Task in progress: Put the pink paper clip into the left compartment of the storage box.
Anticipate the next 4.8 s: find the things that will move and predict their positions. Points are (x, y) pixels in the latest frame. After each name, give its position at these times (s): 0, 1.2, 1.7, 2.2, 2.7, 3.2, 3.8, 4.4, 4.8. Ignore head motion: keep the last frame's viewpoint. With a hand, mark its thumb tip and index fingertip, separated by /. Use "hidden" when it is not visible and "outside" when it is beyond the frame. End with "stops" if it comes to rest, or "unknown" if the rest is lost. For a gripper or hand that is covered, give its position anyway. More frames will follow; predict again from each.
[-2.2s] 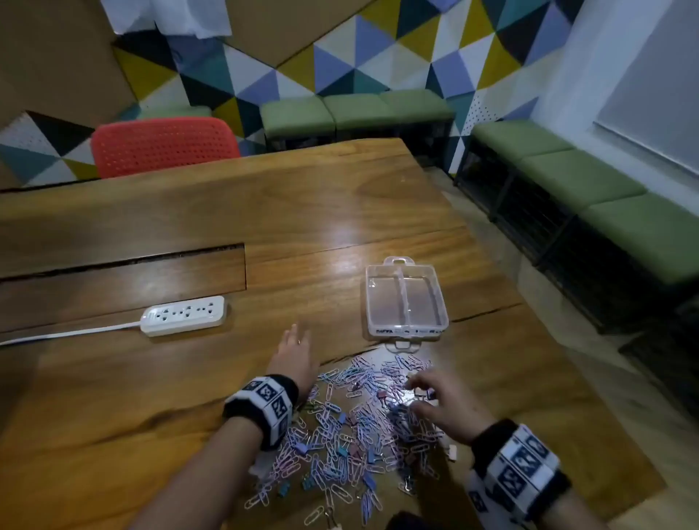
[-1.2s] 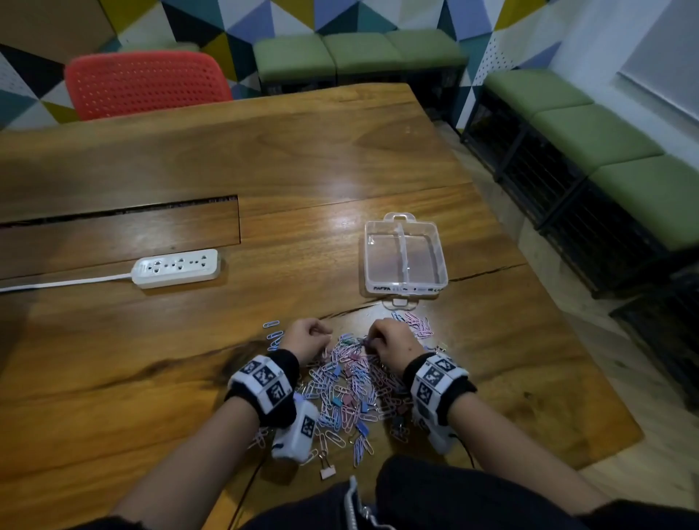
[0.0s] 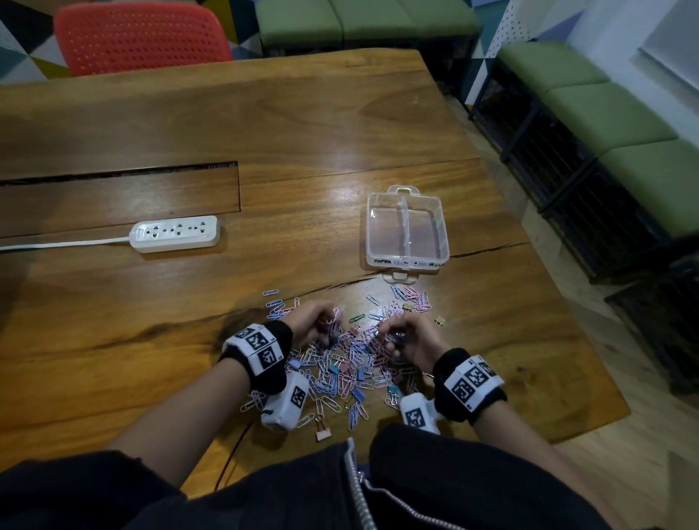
bunch of pink and blue paper clips: (331, 320) hidden hidden (344, 307) (386, 236) (378, 240) stops
small bunch of pastel paper clips: (393, 339) (393, 332) hidden hidden hidden (397, 234) stops
handful of mixed paper clips: hidden hidden hidden hidden hidden hidden hidden (307, 309) (287, 331)
left hand: (332, 316)/(337, 318) (332, 369)/(325, 340) (332, 343)/(326, 356) (354, 290)/(354, 297) (396, 213)/(401, 223) (309, 278)/(307, 264) (313, 316)/(308, 299) (306, 316)/(310, 313) (298, 303)/(301, 312)
right hand: (393, 322)/(389, 328) (392, 335)/(397, 339) (380, 335)/(389, 351) (373, 351)/(380, 340) (409, 312)/(418, 323) (405, 224)/(404, 233) (431, 253)/(423, 248) (320, 343)/(314, 309) (324, 344)/(316, 334)

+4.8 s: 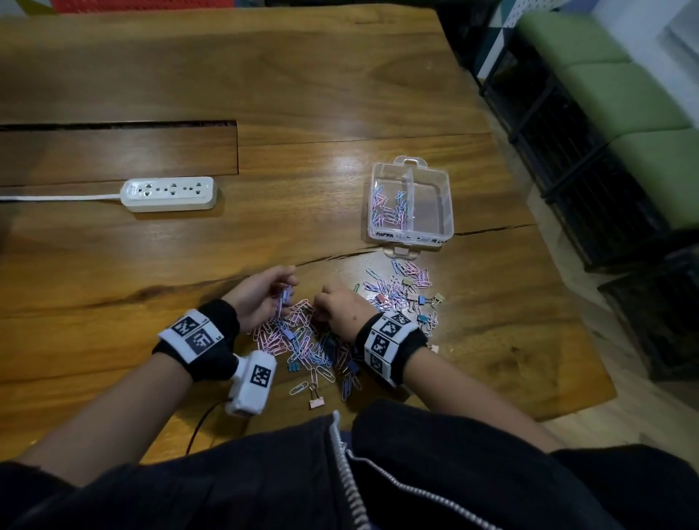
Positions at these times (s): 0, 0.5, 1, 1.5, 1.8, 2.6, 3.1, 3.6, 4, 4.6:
handful of mixed paper clips: (284, 299) (300, 304) (315, 309) hidden hidden (332, 312) (337, 305) (341, 297) (344, 291) (356, 230)
left hand: (297, 272)/(299, 282) (315, 313)/(304, 309) (320, 292)/(320, 297) (337, 353)/(319, 336) (340, 359)/(327, 329) (334, 317)/(333, 327) (379, 322)/(367, 320) (377, 323)/(367, 312) (356, 275)/(357, 284) (353, 191)/(375, 215)
right hand: (321, 315)/(313, 304) (340, 304)/(333, 298) (400, 315)/(401, 318) (382, 331)/(389, 328) (394, 323)/(397, 330) (397, 299)/(404, 311) (384, 324)/(395, 328) (421, 307)/(425, 318) (416, 230)/(421, 233) (418, 196)/(417, 198)

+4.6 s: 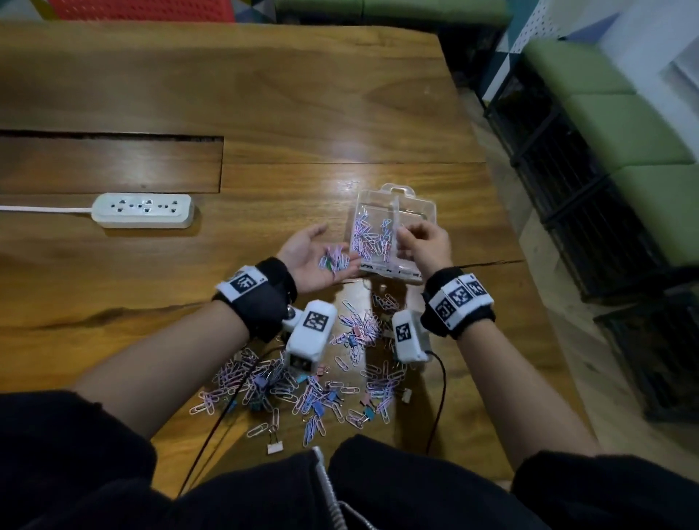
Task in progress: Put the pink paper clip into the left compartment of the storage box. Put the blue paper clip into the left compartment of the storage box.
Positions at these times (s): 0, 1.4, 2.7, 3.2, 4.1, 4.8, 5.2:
handful of mixed paper clips: (334, 260) (375, 241) stops
few pink paper clips: hidden hidden (443, 317) hidden hidden (439, 333) hidden
left hand: (329, 222)/(353, 246) (369, 329)/(372, 321) (375, 311)/(379, 310) (360, 306)/(367, 313) (369, 343)/(357, 334) (370, 321)/(364, 330) (372, 364)/(364, 353)
right hand: (399, 230)/(398, 233) (403, 323)/(407, 302) (437, 322)/(437, 312) (395, 326)/(395, 309) (382, 339)/(385, 328) (441, 324)/(436, 323) (395, 363)/(409, 357)

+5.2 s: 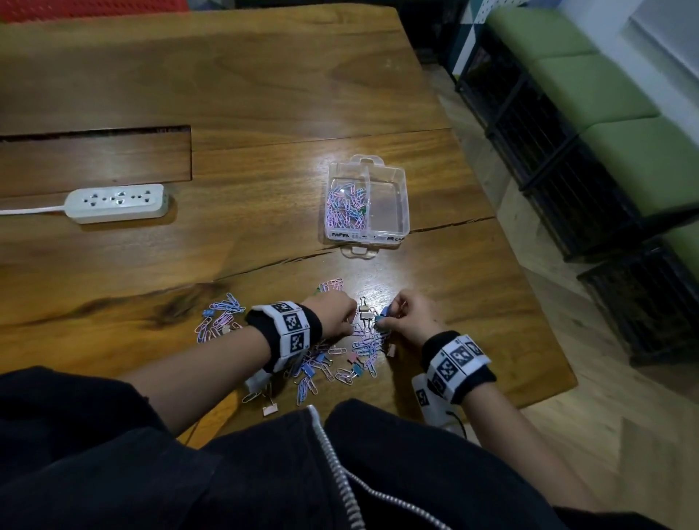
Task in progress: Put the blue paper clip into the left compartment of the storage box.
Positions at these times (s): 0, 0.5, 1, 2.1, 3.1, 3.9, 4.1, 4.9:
bunch of pink and white paper clips: hidden (331, 303) hidden hidden hidden (338, 225) (346, 204) (346, 208)
few pink paper clips: hidden hidden hidden hidden hidden (412, 296) (407, 282) hidden
left hand: (355, 325)/(347, 317) (340, 297)/(340, 299) (368, 343)/(354, 306) (360, 294)/(359, 306) (359, 301)/(351, 316) (352, 207)/(357, 213) (352, 161)/(352, 177) (327, 306)/(327, 267)
right hand: (378, 321)/(390, 314) (364, 351)/(377, 331) (374, 324)/(379, 328) (386, 323)/(388, 325) (386, 327)/(392, 322) (401, 280)/(395, 286) (386, 263)/(390, 270) (411, 256)/(399, 240)

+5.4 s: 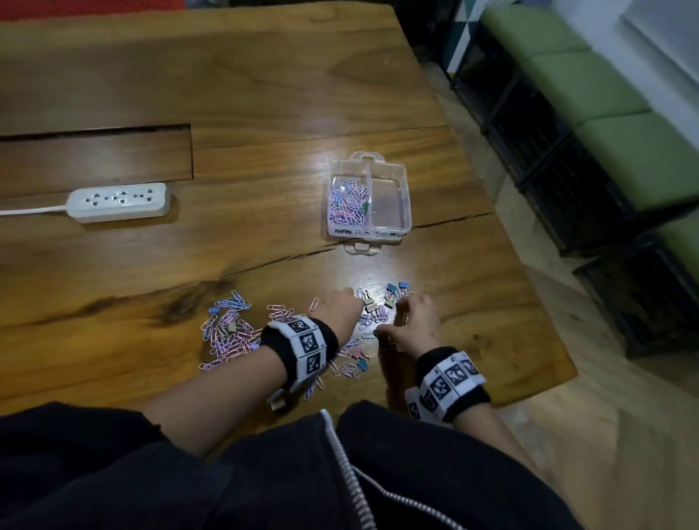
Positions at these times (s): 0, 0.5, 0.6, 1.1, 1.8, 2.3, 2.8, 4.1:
left hand: (344, 314)/(353, 309) (348, 306)/(350, 301) (344, 306)/(353, 305) (370, 314)/(358, 309) (364, 300)/(357, 295) (365, 298)/(353, 304) (407, 292)/(394, 291) (395, 292)/(376, 275)
right hand: (377, 324)/(396, 302) (380, 318)/(380, 312) (381, 318)/(379, 315) (383, 317)/(380, 308) (403, 299)/(410, 293) (433, 297)/(432, 288) (442, 293)/(450, 289) (400, 305)/(402, 305)

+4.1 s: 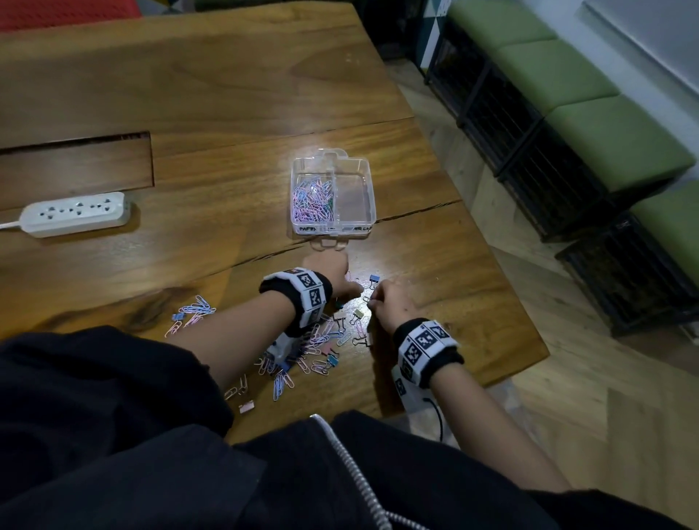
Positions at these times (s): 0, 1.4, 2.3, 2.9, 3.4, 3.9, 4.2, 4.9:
left hand: (363, 285)/(344, 270) (353, 287)/(346, 282) (339, 332)/(330, 324) (334, 327)/(327, 329) (316, 305)/(302, 307) (329, 331)/(321, 319) (324, 317)/(311, 321) (290, 285)/(280, 297)
right hand: (370, 298)/(372, 299) (357, 320)/(362, 321) (374, 299)/(359, 288) (351, 325)/(359, 323) (358, 347)/(338, 345) (357, 341)/(338, 341) (357, 321)/(343, 318) (304, 372)/(306, 313)

